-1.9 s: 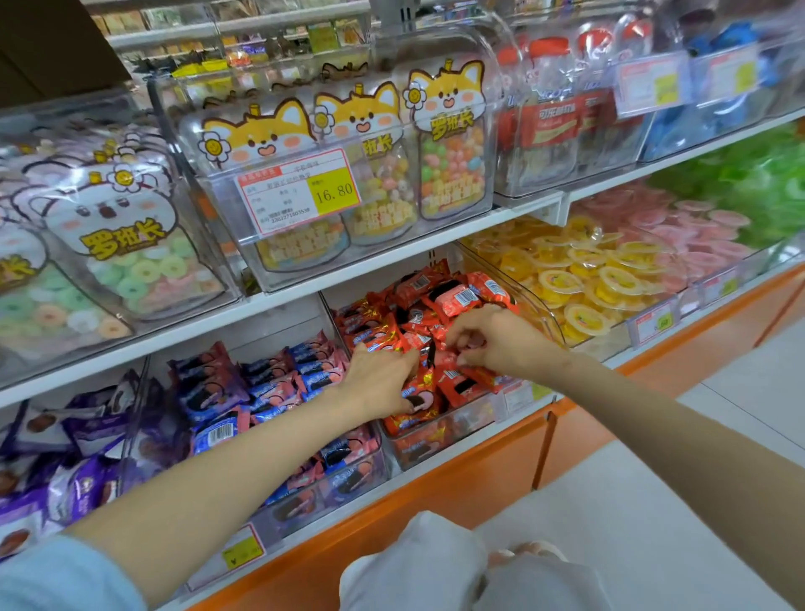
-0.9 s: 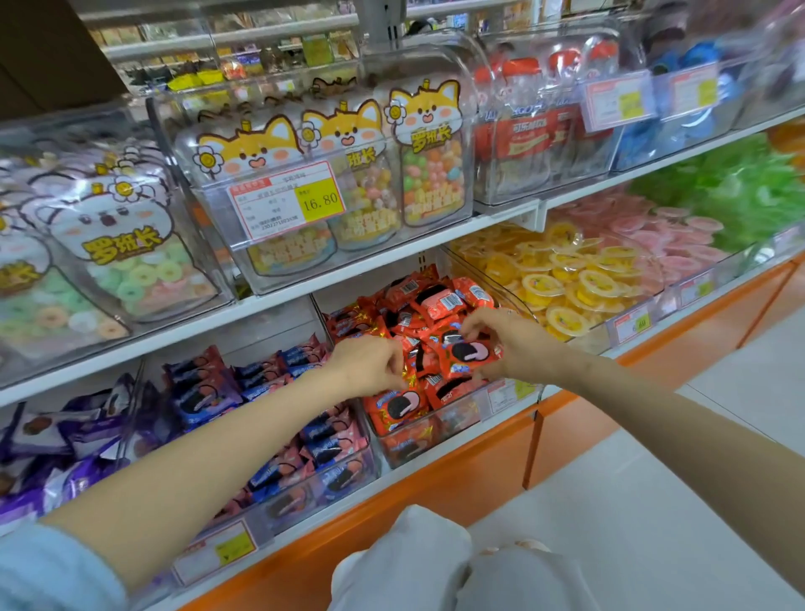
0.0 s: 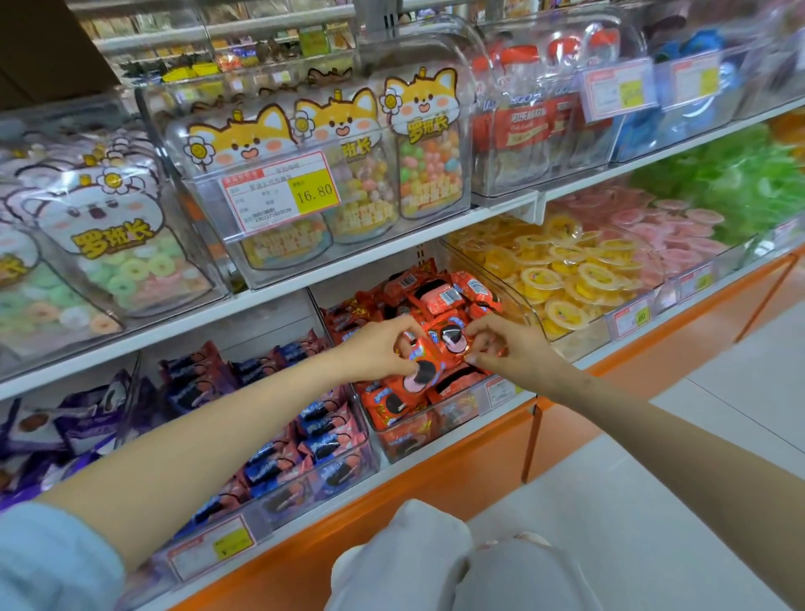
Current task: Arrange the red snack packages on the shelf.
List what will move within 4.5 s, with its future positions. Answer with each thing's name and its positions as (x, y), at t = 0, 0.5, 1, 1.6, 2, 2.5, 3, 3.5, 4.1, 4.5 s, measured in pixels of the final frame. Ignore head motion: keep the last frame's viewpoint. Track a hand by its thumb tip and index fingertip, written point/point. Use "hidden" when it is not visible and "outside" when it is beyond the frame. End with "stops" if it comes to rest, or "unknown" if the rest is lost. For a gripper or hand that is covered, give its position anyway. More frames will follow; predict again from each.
red cookie packet: (421, 368) (384, 391) (387, 394) (406, 399) (393, 408) stops
red cookie packet: (441, 299) (441, 299) (441, 299) (441, 299) (441, 299) (441, 299) (465, 284) (479, 299) (357, 316) (374, 344)
left hand: (419, 365)/(423, 341) (373, 358)/(380, 341) (393, 401)/(403, 365) (380, 322)/(365, 331) (386, 337)/(381, 339) (421, 316)/(400, 288) (413, 314)/(391, 291) (353, 295)/(331, 291) (340, 286)/(338, 288) (371, 346)/(370, 341)
right hand: (465, 355)/(464, 336) (426, 371)/(414, 375) (408, 392)/(403, 375) (427, 394)/(410, 379) (412, 403)/(403, 392) (426, 372)/(415, 369) (473, 322)/(464, 280) (488, 309)/(469, 286) (400, 349)/(376, 328) (396, 379)/(381, 375)

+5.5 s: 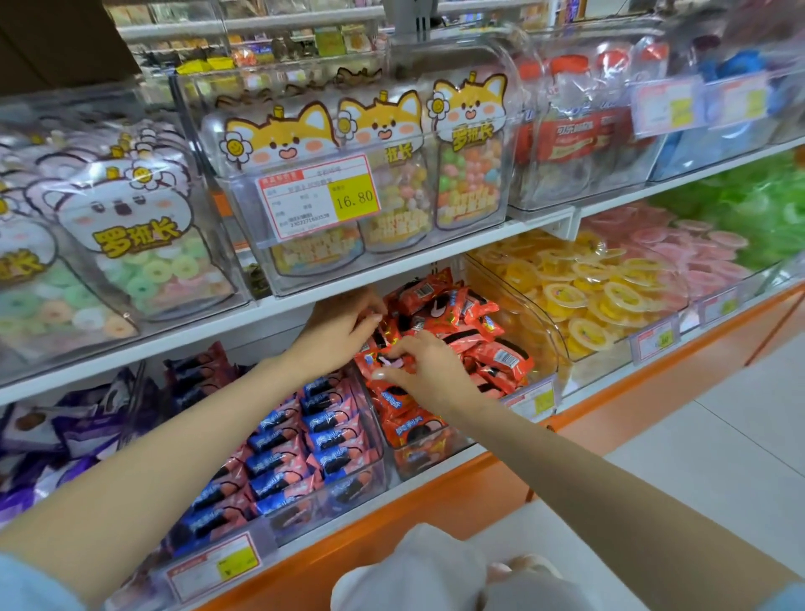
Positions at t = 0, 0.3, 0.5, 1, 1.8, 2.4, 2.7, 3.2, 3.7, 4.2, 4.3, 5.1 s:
red cookie packet: hidden hidden hidden hidden (479, 316) (501, 310) (523, 349) stops
left hand: (382, 314)/(382, 313) (393, 370)/(393, 356) (394, 360)/(392, 345) (361, 348)/(349, 335) (371, 332)/(369, 318) (410, 334)/(411, 315) (464, 347)/(452, 313) (489, 300)/(444, 285) (439, 286)/(435, 277) (431, 315)/(422, 276) (428, 308)/(421, 270) (465, 302)/(479, 289)
right hand: (370, 374)/(389, 360) (454, 320)/(454, 303) (441, 328)/(431, 303) (448, 312)/(428, 303) (419, 363)/(412, 320) (496, 302)/(500, 289) (515, 334)/(510, 315) (503, 359)/(514, 344) (516, 345)/(516, 352) (523, 348)/(521, 354) (523, 344)/(519, 351) (521, 337)/(508, 322)

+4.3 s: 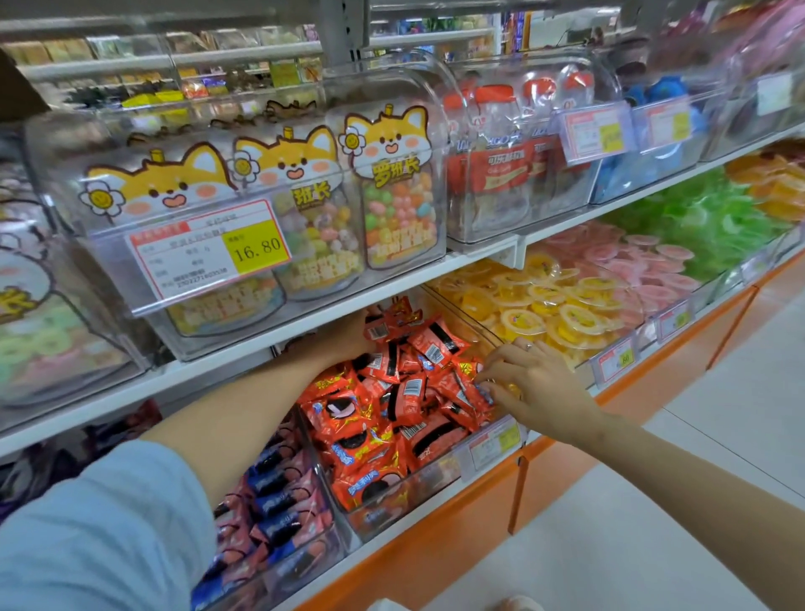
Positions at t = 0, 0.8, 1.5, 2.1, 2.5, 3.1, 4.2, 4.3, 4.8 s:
red cookie packet: (436, 344) (436, 348) (431, 347) (404, 353) (417, 339) (497, 327) (493, 331) (494, 334) (490, 340)
left hand: (384, 344)/(374, 304) (420, 336)/(434, 322) (380, 365)/(377, 334) (391, 367)/(391, 350) (402, 346)/(403, 331) (387, 397)/(376, 359) (388, 377)/(383, 350) (395, 357)/(388, 323) (384, 358)/(388, 346)
right hand: (481, 380)/(478, 386) (479, 371)/(466, 355) (478, 359)/(464, 355) (411, 371)/(424, 359) (425, 345)/(427, 332) (507, 324)/(510, 311) (496, 338)/(503, 330) (496, 331)/(503, 343) (495, 336)/(498, 338)

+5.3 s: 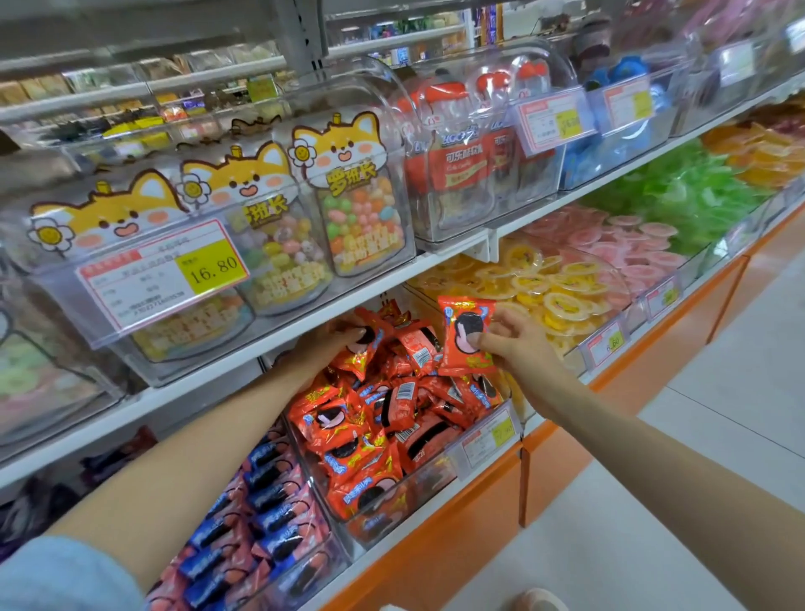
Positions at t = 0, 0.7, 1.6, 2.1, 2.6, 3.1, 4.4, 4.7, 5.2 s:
red cookie packet: (467, 335) hidden (350, 330) (373, 366) (370, 378) (370, 378) (380, 387) stops
red cookie packet: (361, 343) (292, 363) (316, 385) (325, 396) (325, 397) (319, 393) (321, 393) (321, 393) hidden
red cookie packet: hidden hidden hidden hidden hidden hidden (299, 376) (300, 375) (312, 358)
left hand: (364, 331)/(366, 324) (291, 331)/(271, 329) (325, 364)/(306, 350) (342, 396)/(328, 381) (344, 396)/(327, 379) (329, 385)/(319, 372) (307, 381)/(294, 366) (310, 387)/(293, 365) (333, 380)/(301, 338)
right hand: (462, 339)/(465, 321) (371, 359)/(350, 338) (333, 345)/(330, 318) (382, 373)/(360, 354) (369, 366)/(360, 359) (399, 406)/(377, 404) (382, 380)/(364, 365) (378, 379)/(365, 364) (347, 354)/(344, 344)

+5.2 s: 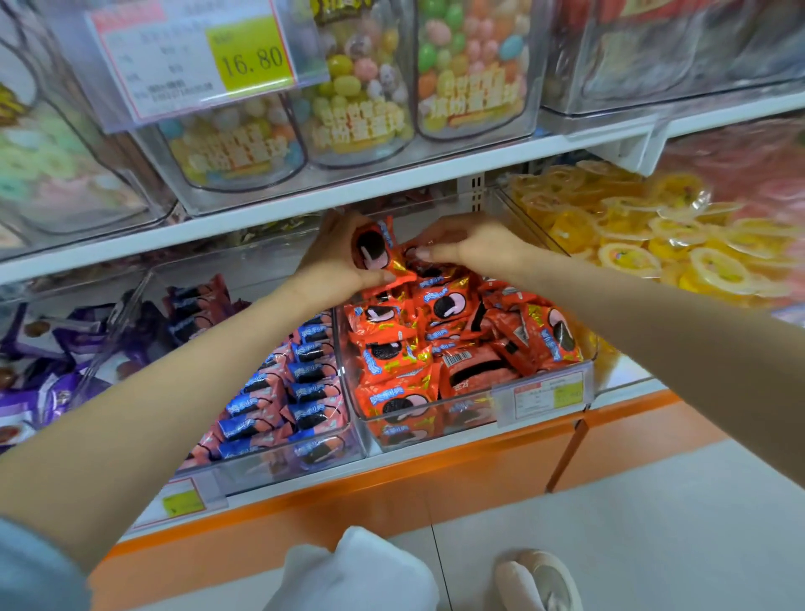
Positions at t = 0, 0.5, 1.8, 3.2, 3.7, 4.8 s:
red cookie packet: (377, 251) (386, 311) hidden hidden hidden hidden
red cookie packet: (428, 261) (440, 281) (440, 277) (426, 290) (442, 294) (443, 292)
red cookie packet: (475, 369) (475, 369) (475, 369) (475, 369) (475, 369) (469, 335)
left hand: (393, 280)/(372, 226) (402, 320)/(399, 295) (421, 269)/(423, 249) (392, 286)/(399, 275) (436, 309)/(434, 295) (430, 301)/(440, 299)
right hand: (414, 255)/(414, 244) (448, 288)/(443, 256) (450, 257)/(445, 273) (458, 331)/(440, 303) (480, 317)/(457, 311) (481, 348)/(475, 319)

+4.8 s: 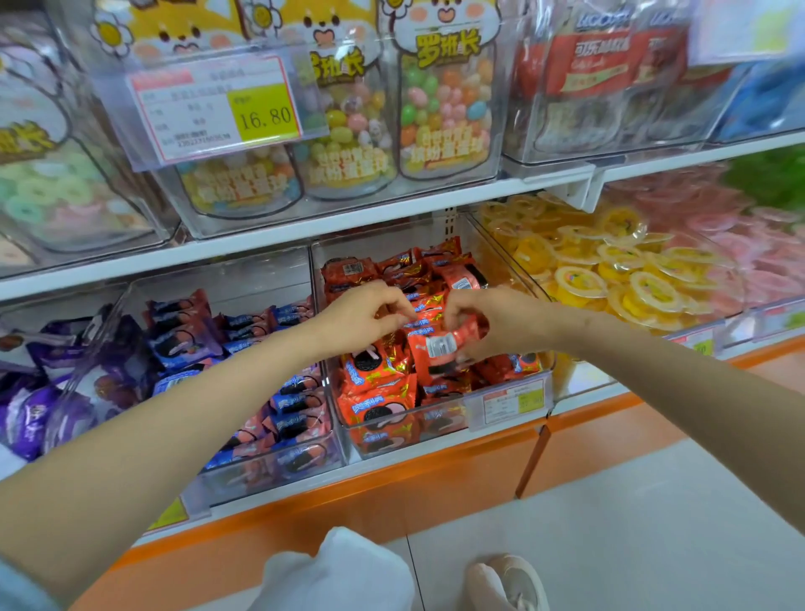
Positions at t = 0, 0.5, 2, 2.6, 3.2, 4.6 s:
red cookie packet: (443, 348) (439, 316) (436, 366) (439, 374) (439, 374) hidden
red cookie packet: (372, 362) (372, 362) (374, 356) (388, 326) (433, 311) (447, 360)
left hand: (407, 316)/(416, 315) (429, 325)/(429, 303) (391, 388)/(392, 321) (392, 328)/(391, 291) (429, 317)/(427, 306) (446, 368)/(443, 337)
right hand: (453, 360)/(448, 333) (482, 314)/(468, 291) (428, 349)/(421, 330) (385, 356)/(387, 320) (457, 308)/(449, 282) (525, 337)/(482, 327)

